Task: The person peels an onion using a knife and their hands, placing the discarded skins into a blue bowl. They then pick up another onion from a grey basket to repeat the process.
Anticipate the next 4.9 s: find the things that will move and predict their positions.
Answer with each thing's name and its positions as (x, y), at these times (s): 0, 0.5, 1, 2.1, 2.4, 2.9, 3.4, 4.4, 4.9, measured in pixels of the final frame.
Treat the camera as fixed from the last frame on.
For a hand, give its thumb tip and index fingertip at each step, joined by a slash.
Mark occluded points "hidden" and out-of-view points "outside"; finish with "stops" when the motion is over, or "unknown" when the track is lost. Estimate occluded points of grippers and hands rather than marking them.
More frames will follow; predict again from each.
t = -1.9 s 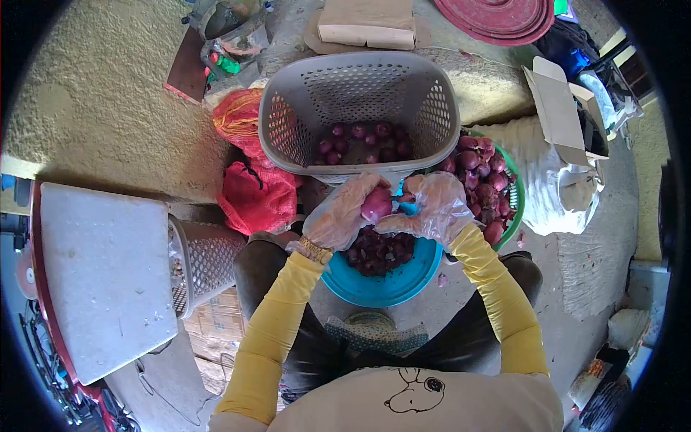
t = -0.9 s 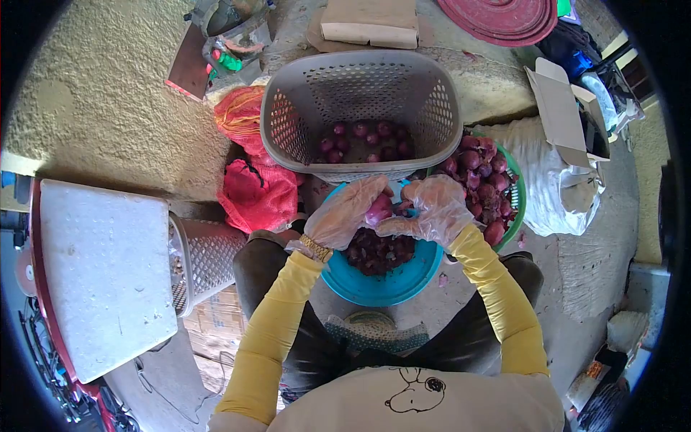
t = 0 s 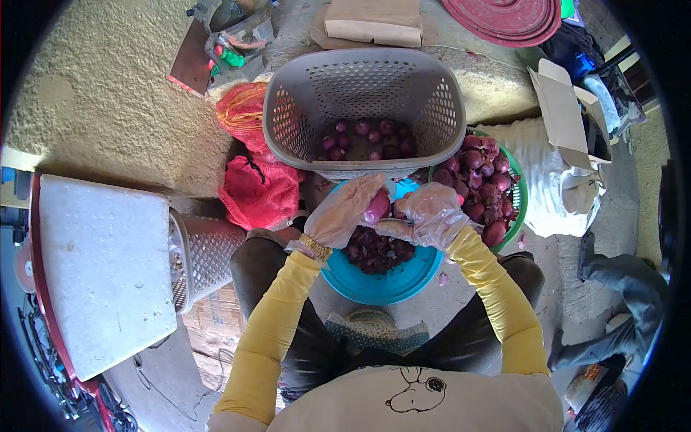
red onion: (376, 206) (339, 215) (312, 251) (321, 243) (322, 243) (320, 242) (315, 245) (337, 232) (363, 227)
small knife with red handle: (395, 219) (389, 237) (367, 241) (329, 231) (329, 232) (329, 232) (350, 245) hidden hidden
left hand: (380, 182)/(393, 182) (347, 218)/(343, 183) (289, 242)/(305, 232) (303, 238)/(314, 231) (304, 237)/(316, 229) (303, 237)/(315, 230) (298, 238)/(309, 232) (314, 224)/(328, 213) (338, 207)/(358, 202)
right hand: (379, 234)/(410, 218) (380, 247)/(403, 234) (360, 258)/(382, 239) (322, 253)/(339, 229) (324, 249)/(337, 230) (321, 242)/(337, 237) (343, 240)/(363, 237) (379, 244)/(391, 239) (407, 243)/(412, 239)

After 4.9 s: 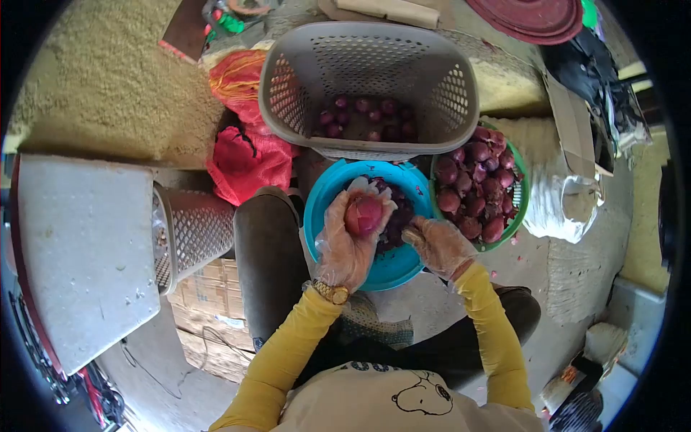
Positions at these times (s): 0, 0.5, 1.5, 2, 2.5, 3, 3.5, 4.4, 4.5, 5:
red onion: (364, 215) (364, 187) (381, 182) (380, 180) (380, 178) (384, 187) (378, 197) (377, 194) (384, 194) (362, 176)
small knife with red handle: hidden (412, 203) (392, 186) (395, 183) (394, 182) (400, 194) (406, 195) (399, 222) (403, 221) (403, 233)
left hand: (338, 191)/(360, 187) (351, 156)/(368, 160) (363, 155)/(386, 165) (358, 150)/(386, 163) (354, 147)/(382, 160) (365, 159)/(385, 170) (364, 152)/(398, 178) (360, 149)/(391, 173) (368, 152)/(396, 177) (337, 141)/(369, 154)
right hand: (408, 235)/(413, 230) (389, 229)/(408, 186) (374, 207)/(396, 184) (377, 208)/(402, 174) (379, 194)/(396, 183) (384, 205)/(403, 201) (386, 209)/(395, 196) (384, 246)/(401, 226) (385, 245)/(399, 222) (386, 252)/(402, 232)

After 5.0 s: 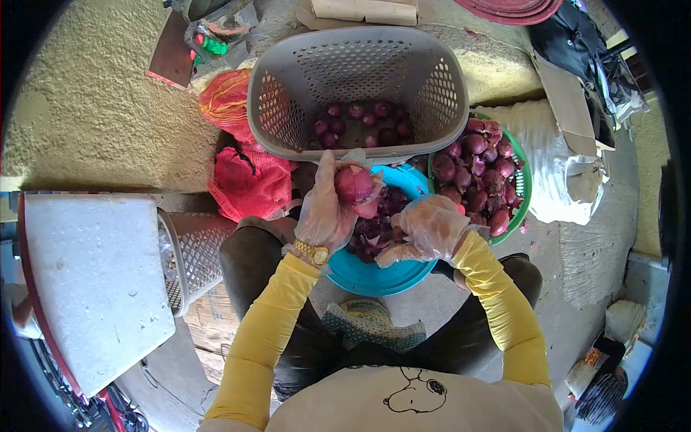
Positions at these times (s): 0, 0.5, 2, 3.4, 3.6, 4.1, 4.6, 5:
red onion: (354, 185) (351, 182) (371, 186) (384, 185) (384, 184) (376, 179) (382, 186) (382, 186)
small knife with red handle: (402, 238) (403, 225) (394, 185) (405, 188) (403, 186) (399, 222) (402, 188) (398, 187)
left hand: (325, 153)/(359, 162) (320, 153)/(351, 153) (339, 155)/(372, 162) (391, 196)/(389, 161) (392, 192)/(388, 162) (354, 158)/(376, 152) (371, 170)/(392, 168) (366, 165)/(390, 168)
right hand: (385, 258)/(401, 236) (392, 255)/(411, 220) (382, 204)/(395, 190) (385, 217)/(413, 185) (387, 214)/(405, 180) (387, 239)/(409, 214) (382, 220)/(409, 182) (385, 208)/(402, 181)

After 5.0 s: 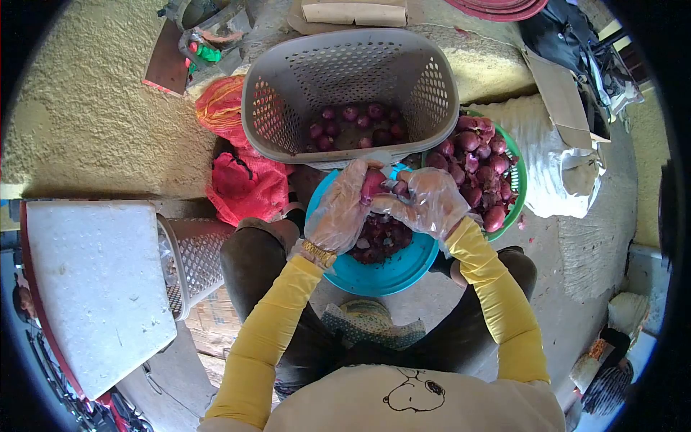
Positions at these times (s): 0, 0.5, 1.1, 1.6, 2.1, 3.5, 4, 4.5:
red onion: (374, 185) (372, 183) (376, 187) (359, 180) (372, 187) (372, 187) (372, 189) (363, 185)
small knife with red handle: (390, 186) (392, 186) (393, 189) (392, 224) (393, 193) (389, 189) (392, 192) (387, 220)
left hand: (357, 165)/(381, 167) (359, 165)/(380, 166) (362, 166)/(385, 169) (353, 161)/(362, 152) (357, 167)/(379, 168) (377, 194)/(378, 170) (368, 175)/(379, 173) (334, 156)/(365, 165)
right hand: (377, 207)/(393, 180) (375, 210)/(400, 182) (377, 203)/(405, 195) (376, 241)/(399, 218) (375, 219)/(397, 181) (377, 216)/(398, 182) (377, 207)/(393, 198) (376, 235)/(404, 219)

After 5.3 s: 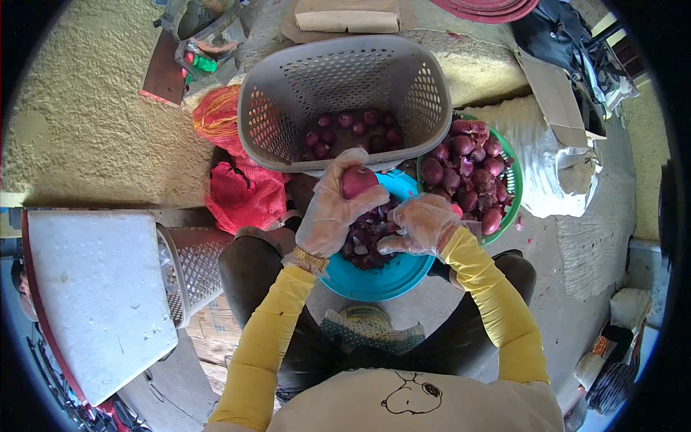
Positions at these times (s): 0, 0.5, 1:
left hand: (379, 191)/(369, 160) (337, 168)/(345, 162) (329, 163)/(343, 159)

